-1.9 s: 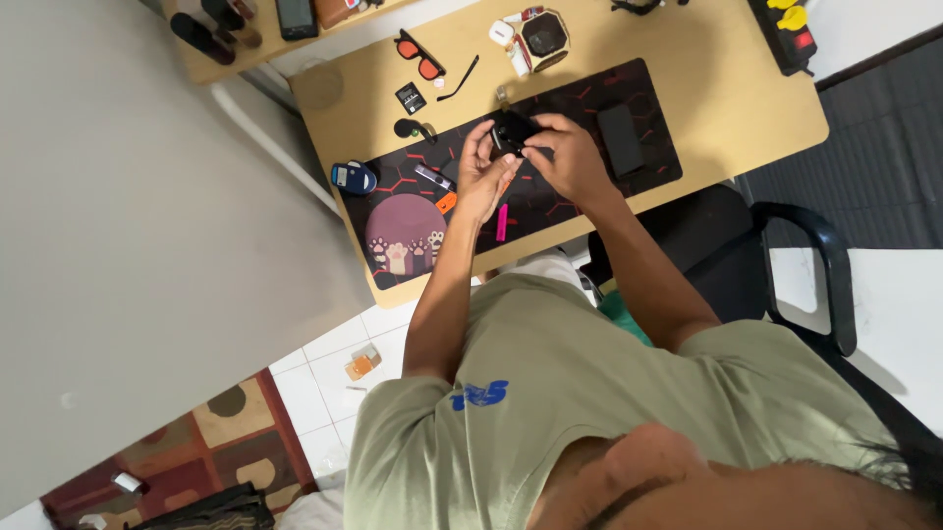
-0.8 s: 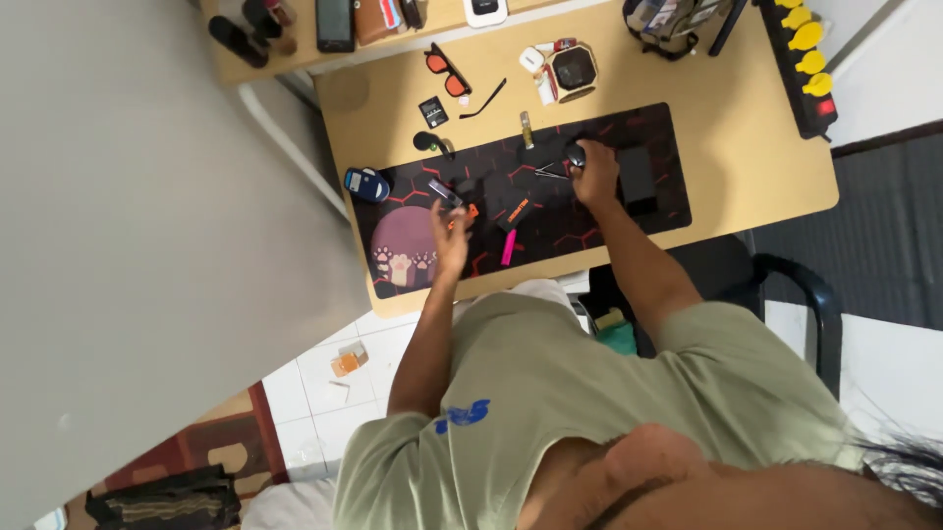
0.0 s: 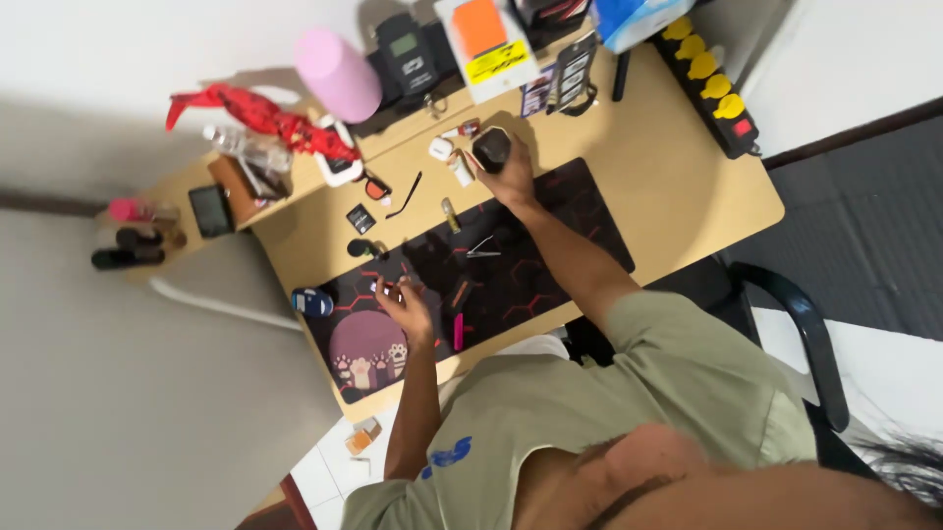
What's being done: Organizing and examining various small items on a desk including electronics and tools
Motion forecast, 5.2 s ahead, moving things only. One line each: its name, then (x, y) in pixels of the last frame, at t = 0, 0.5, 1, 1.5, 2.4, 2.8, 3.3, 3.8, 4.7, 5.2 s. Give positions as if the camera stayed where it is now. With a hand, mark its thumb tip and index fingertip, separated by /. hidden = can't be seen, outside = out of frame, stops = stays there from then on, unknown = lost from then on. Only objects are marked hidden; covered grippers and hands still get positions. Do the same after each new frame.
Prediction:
wooden pen holder: (491, 149) (664, 98) (650, 106) stops
black sunglasses with green mirrored lenses: (578, 100) (578, 100) (582, 97) (536, 194) (474, 195) (521, 157) (522, 168) (539, 171) hidden hidden
left hand: (399, 280)/(382, 277) (443, 252)/(423, 249) (441, 275)/(429, 272) (489, 203)/(520, 215) (491, 239)/(486, 220) (519, 220)/(526, 183) (500, 183)/(471, 152) (447, 163)/(474, 166) unknown
right hand: (472, 159)/(503, 130) (639, 104)/(689, 77) (568, 124)/(570, 105) (548, 199)/(552, 194) (537, 232)/(536, 195) (533, 248)/(541, 209) (568, 223)/(545, 205) (557, 233)/(546, 196) unknown

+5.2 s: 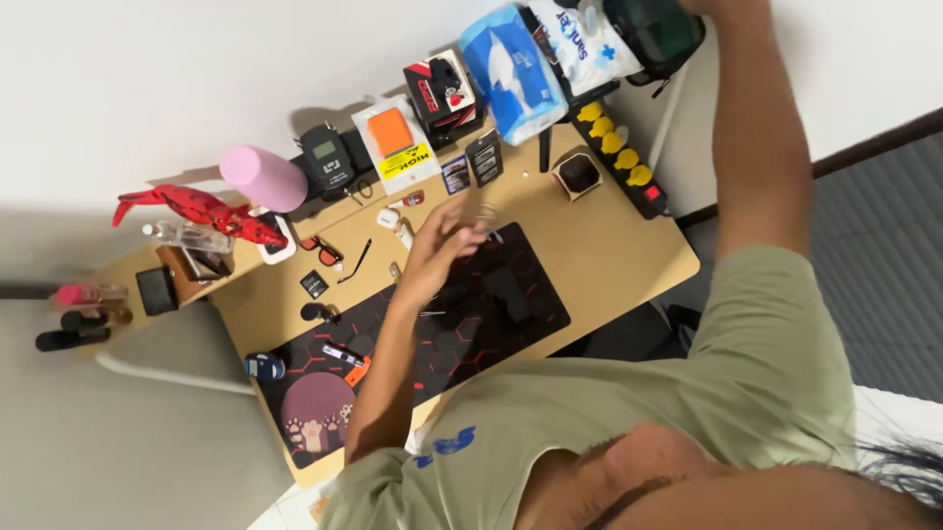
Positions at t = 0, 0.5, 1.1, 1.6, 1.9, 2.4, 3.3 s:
sunglasses with orange lenses: (321, 250) (321, 250) (321, 250) (320, 232) (336, 280) (307, 382) (336, 270)
detached black sunglasses arm: (358, 262) (358, 262) (358, 262) (358, 262) (358, 262) (339, 267) (451, 234)
left hand: (466, 229)/(463, 195) (372, 319)/(358, 314) (332, 272)/(330, 259) (342, 248)/(333, 240) (330, 300)/(327, 290) (283, 386)/(279, 376) (302, 285)/(282, 274)

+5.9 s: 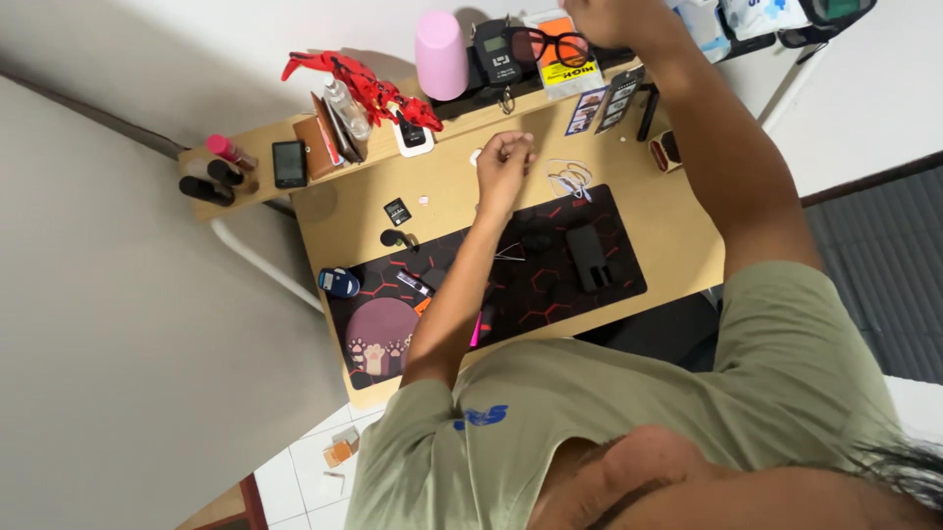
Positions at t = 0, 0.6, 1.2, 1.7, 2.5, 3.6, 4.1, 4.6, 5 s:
small white tube: (499, 178) (499, 178) (499, 178) (499, 178) (466, 209) hidden hidden hidden (258, 136)
left hand: (527, 139)/(526, 137) (507, 180)/(507, 179) (495, 216)/(496, 219) (450, 254)/(448, 255) (460, 264)/(438, 240) (399, 318)/(348, 315) (386, 360)/(348, 369) (380, 342)/(346, 344) (412, 308)/(389, 300)
right hand: (557, 5)/(582, 29) (588, 63)/(560, 62) (568, 61)/(563, 66) (583, 66)/(586, 61) (473, 216)/(467, 202) unknown

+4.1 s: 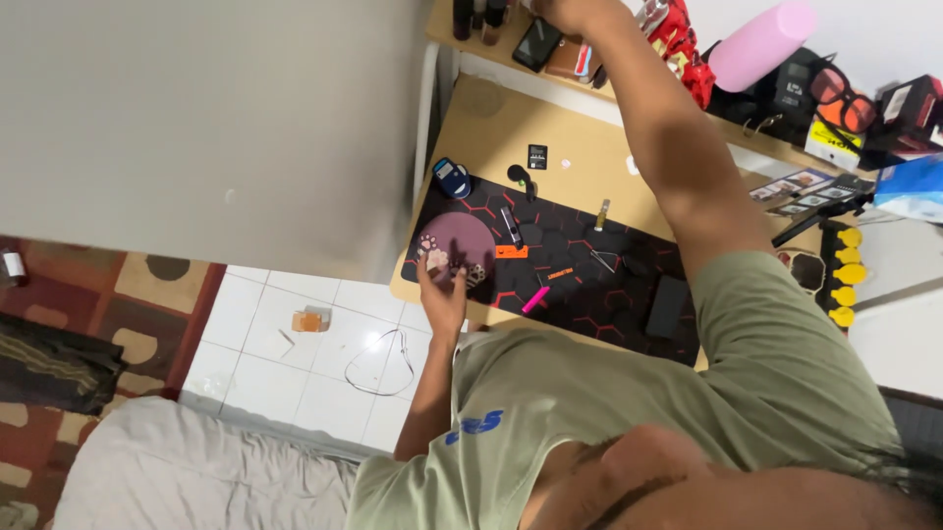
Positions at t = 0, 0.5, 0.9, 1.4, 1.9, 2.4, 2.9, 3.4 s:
white earbud case: (631, 165) (631, 165) (631, 165) (623, 175) (591, 213) (626, 214) (637, 133) (619, 94)
left hand: (462, 270)/(423, 254) (463, 251)/(432, 232) (497, 244)/(482, 223) (539, 233)/(536, 206) (603, 225)/(599, 190) (613, 189)/(612, 185) (524, 250)/(501, 236) (511, 250)/(489, 236)

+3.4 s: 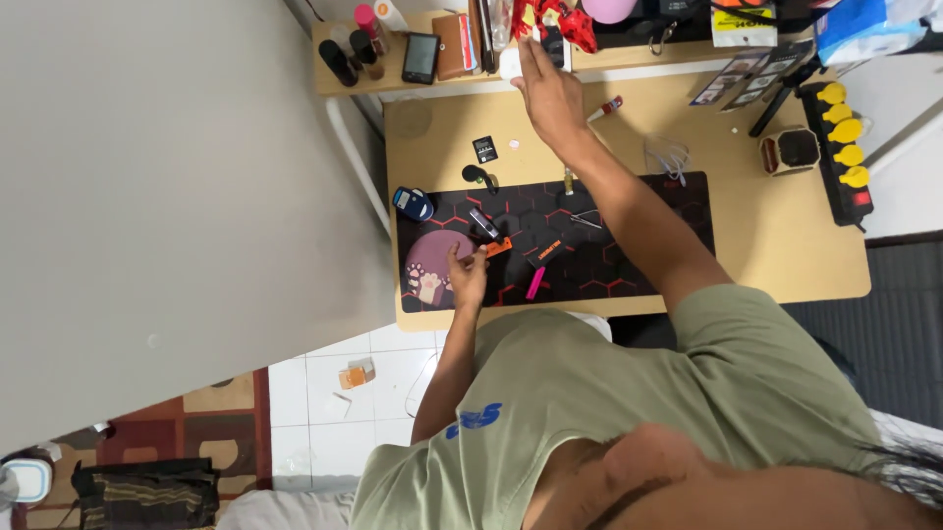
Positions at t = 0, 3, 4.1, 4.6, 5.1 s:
black clip with round head: (476, 175) (476, 175) (528, 193) (511, 181) (422, 95)
left hand: (481, 247)/(459, 242) (455, 232)/(443, 224) (518, 225)/(514, 196) (512, 218)/(487, 184) (437, 107)/(409, 92)

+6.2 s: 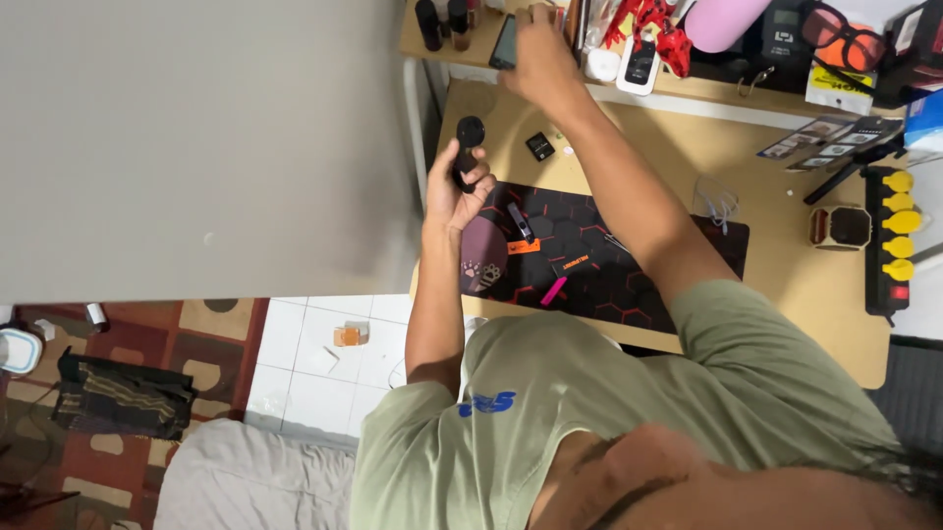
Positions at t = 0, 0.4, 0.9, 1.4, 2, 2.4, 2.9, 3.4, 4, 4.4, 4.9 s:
black clip with round head: (467, 150) (507, 166) (533, 184) (513, 121) (510, 61) (510, 66) (496, 61) (494, 77) (492, 97) stops
small black device with screen: (508, 43) (534, 142) (557, 158) (546, 90) (531, 29) (524, 30) (516, 31) (516, 47) (514, 62) stops
white mouse with blue underside: (454, 180) (454, 180) (454, 180) (454, 180) (454, 180) (454, 180) (454, 180) (458, 181) (463, 183) (466, 184) (504, 188)
left hand: (457, 146)/(467, 149) (505, 138)/(514, 156) (536, 160)/(561, 160) (527, 130)/(527, 103) (519, 60)/(499, 46) (521, 64)/(520, 66) (506, 58)/(499, 48) (506, 78)/(491, 64) (479, 113)/(473, 113) (494, 195)/(462, 176) (491, 189)/(497, 194)
right hand: (499, 81)/(518, 18) (549, 169)/(521, 112) (557, 198)/(557, 125) (546, 136)/(563, 57) (569, 244)/(581, 211) (575, 273)/(581, 246) (582, 274)/(587, 248) (580, 281)/(577, 263) (582, 286)/(581, 268) (597, 309)/(599, 290) (570, 263)/(579, 242)

